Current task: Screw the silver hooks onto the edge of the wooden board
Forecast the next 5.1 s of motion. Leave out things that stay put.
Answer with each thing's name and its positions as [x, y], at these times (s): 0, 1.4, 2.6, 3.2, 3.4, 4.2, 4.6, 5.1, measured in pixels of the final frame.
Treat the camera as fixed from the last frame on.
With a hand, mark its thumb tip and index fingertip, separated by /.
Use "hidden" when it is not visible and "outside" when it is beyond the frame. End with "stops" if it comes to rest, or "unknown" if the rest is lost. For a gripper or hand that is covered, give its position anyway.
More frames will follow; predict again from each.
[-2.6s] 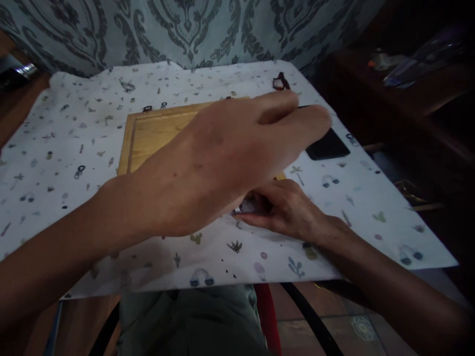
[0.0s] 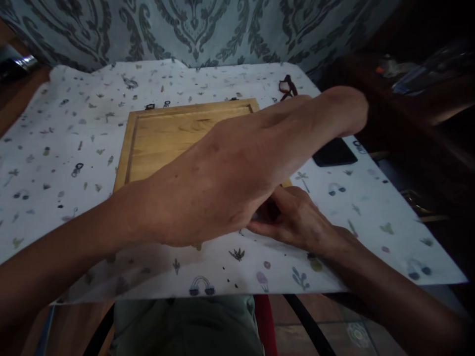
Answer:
yellow and black screwdriver: hidden hidden [233, 139] [201, 158] [199, 160] [203, 148] [194, 146] [191, 147]
left hand: [196, 103]/[257, 60] [359, 101]/[391, 143] unknown
right hand: [241, 215]/[237, 185] [240, 217]/[237, 192] [239, 222]/[235, 180] [238, 210]/[234, 182] [237, 214]/[233, 179] [236, 217]/[230, 175] stops

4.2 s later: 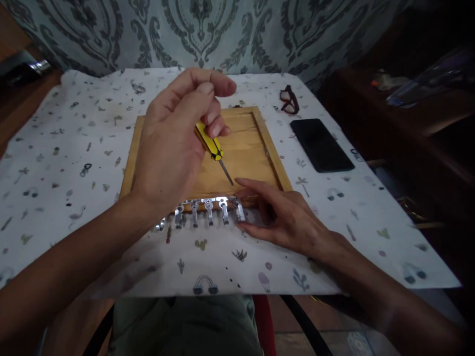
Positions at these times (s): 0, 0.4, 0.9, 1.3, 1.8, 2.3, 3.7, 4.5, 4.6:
yellow and black screwdriver: [215, 152] [206, 151] [202, 151] [190, 156] [186, 165] stops
left hand: [209, 88]/[232, 93] [196, 90]/[221, 94] [198, 101]/[215, 105] [179, 132]/[183, 124] [170, 140]/[176, 139] [127, 127]/[120, 119] [136, 114]/[130, 105] [135, 110]/[127, 110] [127, 110]/[124, 109]
right hand: [239, 219]/[234, 179] [241, 219]/[234, 182] [242, 219]/[232, 181] [242, 218]/[233, 183] [241, 217]/[234, 183] [245, 211]/[236, 182] [243, 216]/[236, 183] stops

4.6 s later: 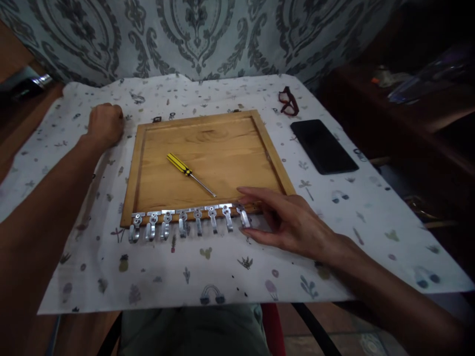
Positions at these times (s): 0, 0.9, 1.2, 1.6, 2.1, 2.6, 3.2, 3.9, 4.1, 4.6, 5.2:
left hand: [128, 120]/[125, 118] [226, 196]/[238, 206] [229, 200]/[237, 207] [232, 205]/[236, 212] [232, 206]/[235, 214] [238, 207]/[244, 216] [245, 209]/[239, 211] [248, 201]/[252, 206] [244, 199]/[247, 207] [207, 180]/[210, 177] [173, 144]/[169, 136]
right hand: [245, 225]/[239, 189] [247, 228]/[240, 187] [247, 227]/[242, 182] [246, 228]/[244, 178] [246, 231]/[245, 177] [245, 229]/[242, 178] [246, 230]/[242, 176] [244, 229]/[242, 174] [243, 229]/[244, 173] [242, 228]/[239, 177] [244, 225]/[239, 179]

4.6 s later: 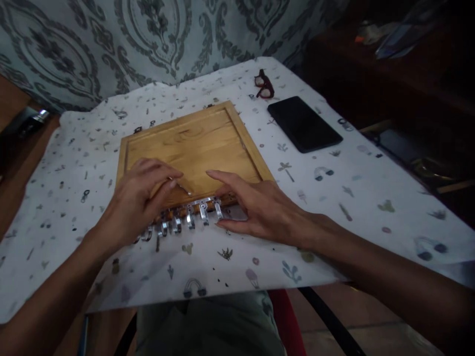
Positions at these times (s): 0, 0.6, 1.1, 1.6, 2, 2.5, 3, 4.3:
yellow and black screwdriver: [178, 185] [178, 185] [162, 176] [159, 179] [159, 173] hidden [133, 267] [144, 262]
left hand: [173, 179]/[181, 176] [151, 151]/[149, 144] [155, 161]/[153, 164] [152, 171]/[159, 165] [150, 175]/[152, 170] outside [143, 256]/[146, 258] [145, 249]/[151, 245]
right hand: [219, 220]/[207, 171] [219, 217]/[208, 173] [217, 219]/[210, 173] [220, 216]/[211, 173] [221, 211]/[208, 175] [214, 218]/[208, 175] [212, 220]/[205, 180] [214, 218]/[208, 181]

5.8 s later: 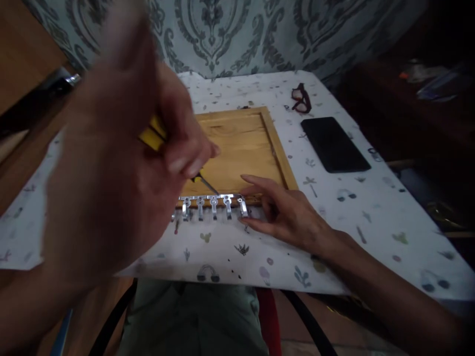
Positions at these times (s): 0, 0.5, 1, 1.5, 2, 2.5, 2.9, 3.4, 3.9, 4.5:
right hand: [243, 216]/[240, 176] [244, 215]/[242, 180] [243, 216]/[241, 180] [243, 217]/[241, 181] [243, 217]/[241, 182] [242, 217]/[241, 183] [243, 215]/[241, 183] [244, 213]/[244, 193] [245, 215]/[244, 193] [244, 214]/[254, 205]

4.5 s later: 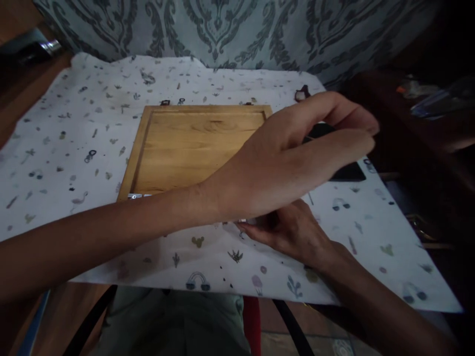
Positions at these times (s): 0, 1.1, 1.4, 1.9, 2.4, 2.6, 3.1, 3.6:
yellow and black screwdriver: hidden hidden hidden hidden [301, 189] [301, 175] [327, 181] hidden
left hand: [365, 133]/[379, 144] [315, 164]/[284, 185] [339, 175]/[292, 198] [289, 181]/[292, 200] [271, 179]/[267, 195] [289, 181]/[272, 187] [314, 210]/[322, 185] unknown

